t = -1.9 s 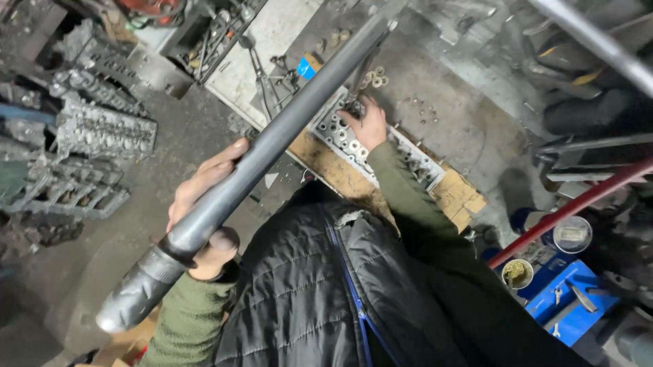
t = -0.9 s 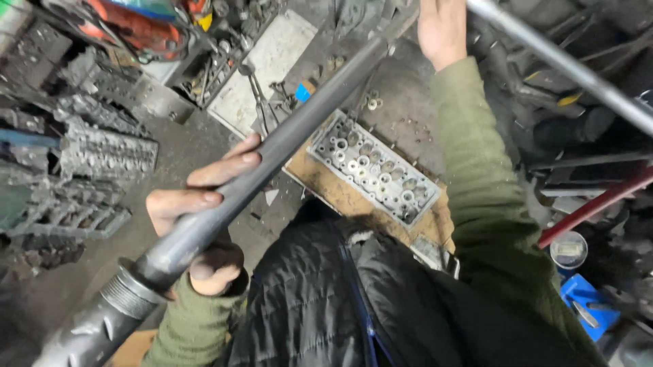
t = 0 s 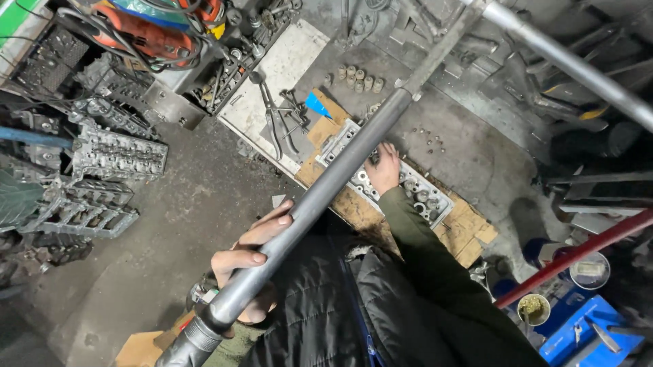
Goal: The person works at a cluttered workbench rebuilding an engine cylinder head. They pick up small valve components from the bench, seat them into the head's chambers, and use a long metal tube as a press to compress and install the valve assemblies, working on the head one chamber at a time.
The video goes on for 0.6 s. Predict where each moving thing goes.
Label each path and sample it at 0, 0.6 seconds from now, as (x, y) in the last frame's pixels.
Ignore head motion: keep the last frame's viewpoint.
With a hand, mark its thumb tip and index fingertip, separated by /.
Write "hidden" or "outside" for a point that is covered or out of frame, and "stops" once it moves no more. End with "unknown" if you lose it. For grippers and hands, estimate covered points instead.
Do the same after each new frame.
long metal tube press lever: (306, 209) (319, 203)
left hand: (255, 313)/(255, 253) (279, 227)/(284, 208)
right hand: (364, 158)/(373, 143) (396, 166)/(399, 155)

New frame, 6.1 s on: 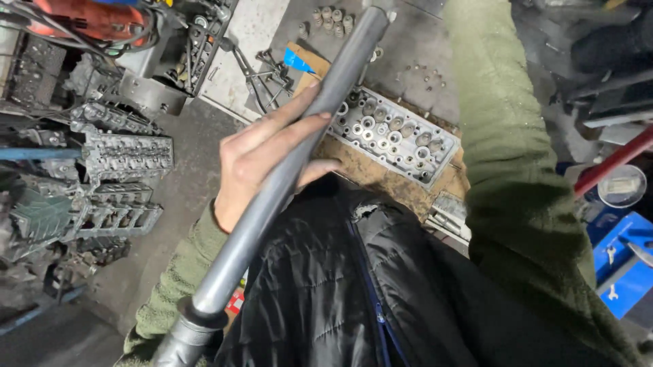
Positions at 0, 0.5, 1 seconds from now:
long metal tube press lever: (291, 165) (274, 150) (297, 157)
left hand: (333, 158)/(315, 109) (326, 129)/(307, 95) (334, 156)/(318, 130)

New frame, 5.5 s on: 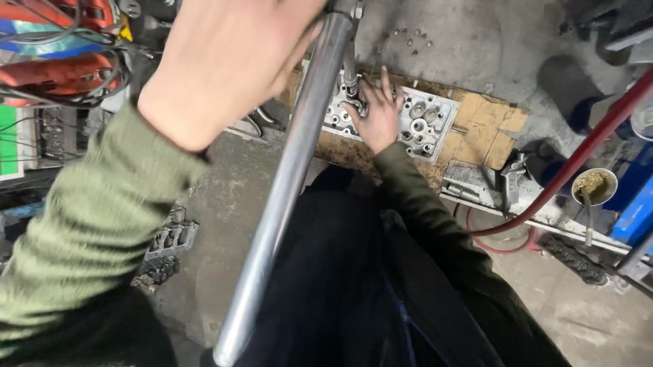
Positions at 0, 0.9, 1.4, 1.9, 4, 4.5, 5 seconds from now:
long metal tube press lever: (288, 183) (257, 202) (201, 206) (311, 192) hidden hidden (348, 174)
thin metal pick-up rod: hidden (378, 71) hidden hidden (429, 118) (425, 99) (455, 103)
left hand: (316, 31)/(309, 5) (295, 202)/(296, 167) (235, 225)/(259, 176) (327, 221)/(338, 177) unknown
right hand: (345, 102)/(363, 82) (341, 90)/(358, 66) unknown

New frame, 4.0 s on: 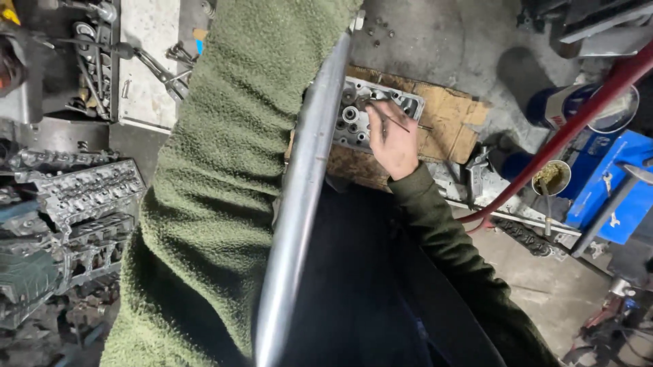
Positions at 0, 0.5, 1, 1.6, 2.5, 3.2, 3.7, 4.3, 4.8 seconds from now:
long metal tube press lever: hidden hidden (328, 203) (232, 197) (334, 170) (352, 246) (332, 275) (329, 239) (329, 239)
deep steel socket: hidden (444, 181) (444, 181) (444, 181) (444, 181) (444, 181) (431, 179) (402, 145) (364, 119)
thin metal pick-up rod: (390, 117) (388, 96) (438, 103) (458, 77) hidden hidden hidden hidden hidden
right hand: (369, 111)/(368, 106) (362, 97)/(363, 94) (410, 90)/(396, 94) (411, 86)/(393, 92) (500, 204)/(494, 208) (455, 198)/(463, 196) (432, 187)/(442, 169) (387, 146)/(399, 133) (353, 106)/(360, 89)

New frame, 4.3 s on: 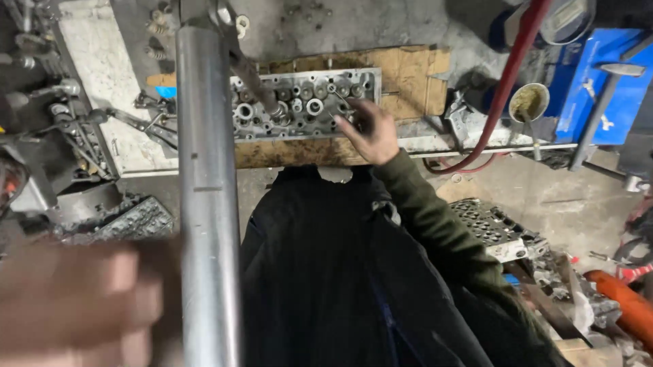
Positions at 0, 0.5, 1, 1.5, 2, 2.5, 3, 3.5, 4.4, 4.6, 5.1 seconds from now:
aluminium cylinder head: (291, 104) (298, 99) (315, 99) (303, 100) (244, 149) stops
black-handled hammer: (598, 107) (598, 107) (598, 107) (598, 107) (642, 97) (312, 134) (340, 128) (355, 118) (350, 100) (331, 138) (364, 84)
deep steel socket: (353, 119) (307, 105) (259, 91) (261, 94) (263, 97) (264, 100) (264, 103) hidden hidden hidden (308, 76)
left hand: (243, 177)/(249, 175) (260, 99)/(270, 81) (266, 96)/(284, 78) (261, 94)/(266, 79) (265, 101)/(264, 88) (273, 104)/(270, 86) (278, 104)/(280, 85) (271, 94)/(270, 89) (266, 82)/(277, 72) (273, 69)/(288, 59) (317, 95)/(323, 65)
right hand: (338, 125)/(348, 108) (298, 94)/(301, 76) (310, 96)/(304, 85) (549, 109)/(565, 99) (624, 135)/(632, 137) (326, 146)/(336, 142) (340, 140)/(342, 134) (354, 136)/(364, 143) (358, 138)/(364, 139) (345, 140)/(355, 128) (372, 127)/(381, 134)

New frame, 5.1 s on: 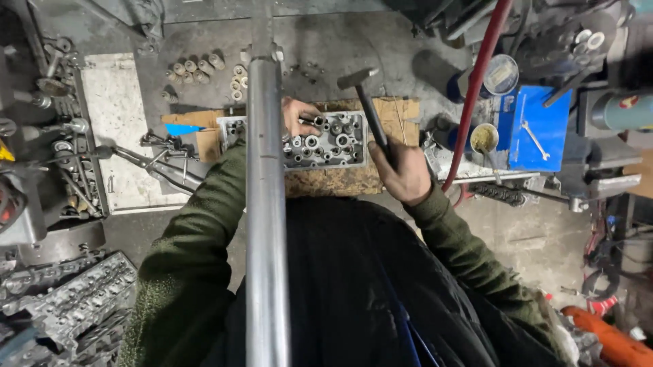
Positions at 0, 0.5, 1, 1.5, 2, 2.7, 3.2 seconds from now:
black-handled hammer: (369, 110) (369, 130) (404, 106) (373, 143) (400, 124) (388, 117) (371, 118)
deep steel socket: (311, 120) (319, 112) (330, 112) (332, 118) (329, 99) (336, 107) (320, 110)
left hand: (319, 135)/(322, 113) (322, 131)/(323, 109) (332, 131)/(342, 115) (338, 132)/(346, 116) (336, 118)/(344, 100) (340, 125)/(348, 106) (332, 128)/(339, 108)
right hand: (373, 147)/(379, 155) (369, 159)/(379, 168) (398, 144)/(405, 165) (379, 161)/(386, 167) (394, 155)/(404, 171) (393, 154)/(402, 160) (369, 152)/(381, 165)

